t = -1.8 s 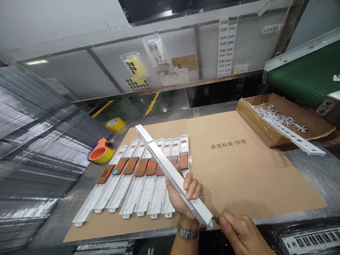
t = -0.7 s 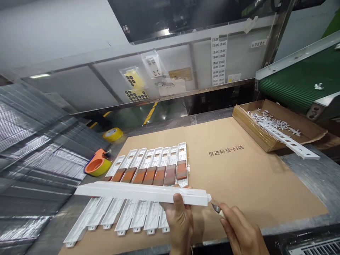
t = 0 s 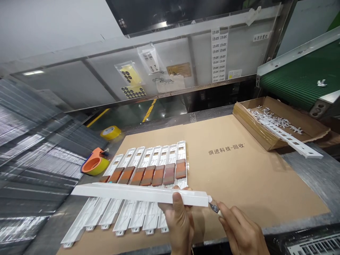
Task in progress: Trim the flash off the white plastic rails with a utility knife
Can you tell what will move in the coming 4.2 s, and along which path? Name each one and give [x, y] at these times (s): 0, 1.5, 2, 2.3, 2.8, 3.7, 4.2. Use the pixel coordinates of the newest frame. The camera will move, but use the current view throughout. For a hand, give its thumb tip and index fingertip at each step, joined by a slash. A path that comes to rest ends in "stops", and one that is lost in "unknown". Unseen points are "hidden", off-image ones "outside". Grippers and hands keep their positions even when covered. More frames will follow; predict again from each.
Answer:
white plastic rail with one square hole: [142, 193] [158, 187] [163, 185] [166, 184] [169, 181] [172, 180] [162, 182]
utility knife: [217, 210] [223, 226] [210, 232] [210, 229] [212, 228] [213, 230] [236, 228]
left hand: [175, 191]/[170, 189] [168, 188]/[168, 184] [172, 184]/[168, 181] [176, 184]/[171, 180] [179, 183]/[168, 171] [182, 181]/[171, 171] [173, 179]/[168, 170]
right hand: [224, 219]/[215, 204] [221, 233]/[210, 203] [214, 233]/[218, 246] [214, 231]/[221, 245] [216, 229]/[224, 245] [216, 234]/[225, 250] [231, 230]/[226, 236]

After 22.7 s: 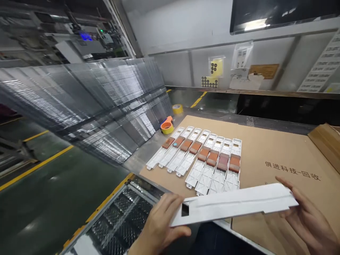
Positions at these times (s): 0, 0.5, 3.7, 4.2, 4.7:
white plastic rail with one square hole: [234, 204] [194, 195] hidden hidden hidden
white ladder-like plastic rail with many holes: hidden hidden outside outside [256, 179]
left hand: [189, 237]/[187, 198] [133, 230]/[153, 223] unknown
right hand: [287, 188]/[277, 178] [225, 156]/[220, 161] outside outside [288, 209]/[280, 196]

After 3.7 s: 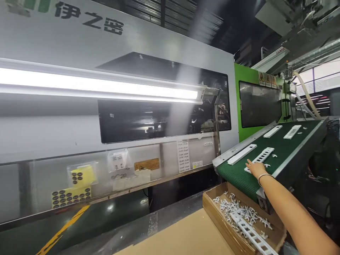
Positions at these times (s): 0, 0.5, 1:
white ladder-like plastic rail with many holes: [260, 158] [215, 190] outside
right hand: [247, 170]/[248, 165] [223, 223]/[214, 219] outside

